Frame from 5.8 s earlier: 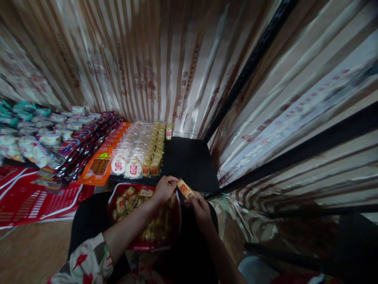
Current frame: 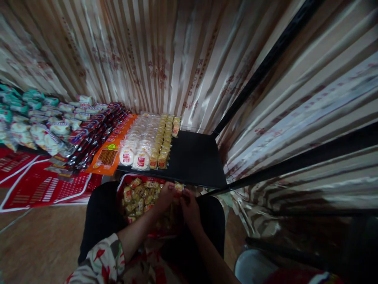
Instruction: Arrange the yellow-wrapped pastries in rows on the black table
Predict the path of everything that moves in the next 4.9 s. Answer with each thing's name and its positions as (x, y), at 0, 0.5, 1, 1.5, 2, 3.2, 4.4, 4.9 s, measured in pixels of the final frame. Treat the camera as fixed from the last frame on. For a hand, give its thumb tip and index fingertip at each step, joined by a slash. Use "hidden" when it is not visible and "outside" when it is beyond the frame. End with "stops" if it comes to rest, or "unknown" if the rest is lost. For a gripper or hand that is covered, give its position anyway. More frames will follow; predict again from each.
yellow-wrapped pastry: (179, 189) (188, 172) (184, 152) (179, 136) (178, 133) stops
left hand: (176, 189)/(175, 188) (184, 171)/(184, 169) (184, 157)/(181, 151) (182, 142)/(181, 138) stops
right hand: (182, 197)/(183, 190) (187, 177)/(187, 174) (184, 155)/(185, 154) (180, 138)/(179, 137) (179, 134)/(179, 132) (179, 139)/(180, 136) (177, 208)/(171, 201) (177, 209)/(170, 203)

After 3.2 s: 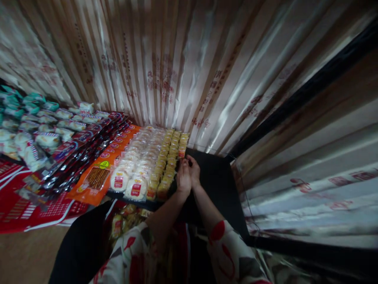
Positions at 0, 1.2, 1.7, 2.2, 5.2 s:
yellow-wrapped pastry: hidden hidden hidden (174, 263) (180, 158)
right hand: (184, 161)/(185, 156) (175, 258)/(168, 244) (175, 261)/(167, 247) (173, 269)/(173, 246) (186, 166)/(189, 162)

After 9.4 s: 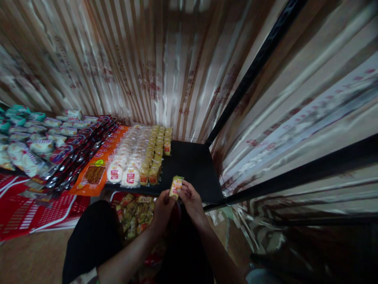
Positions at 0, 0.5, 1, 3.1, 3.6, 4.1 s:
yellow-wrapped pastry: (176, 188) (172, 164) (169, 152) stops
left hand: (175, 196)/(175, 191) (170, 187)/(170, 177) (173, 168)/(171, 161) unknown
right hand: (178, 189)/(180, 181) (174, 166)/(178, 162) (171, 155)/(172, 150) unknown

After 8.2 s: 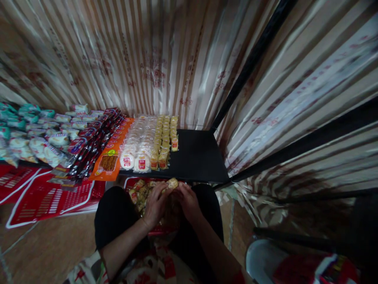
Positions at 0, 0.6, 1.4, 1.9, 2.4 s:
yellow-wrapped pastry: (172, 185) (180, 173) (184, 161) (176, 148) (174, 148)
left hand: (165, 197)/(171, 190) (176, 176)/(175, 171) (182, 162)/(184, 152) (179, 167)/(180, 153) (179, 165)/(177, 153)
right hand: (180, 185)/(177, 184) (189, 172)/(188, 170) (185, 165)/(183, 159) (179, 153)/(178, 150) (177, 151)/(177, 144)

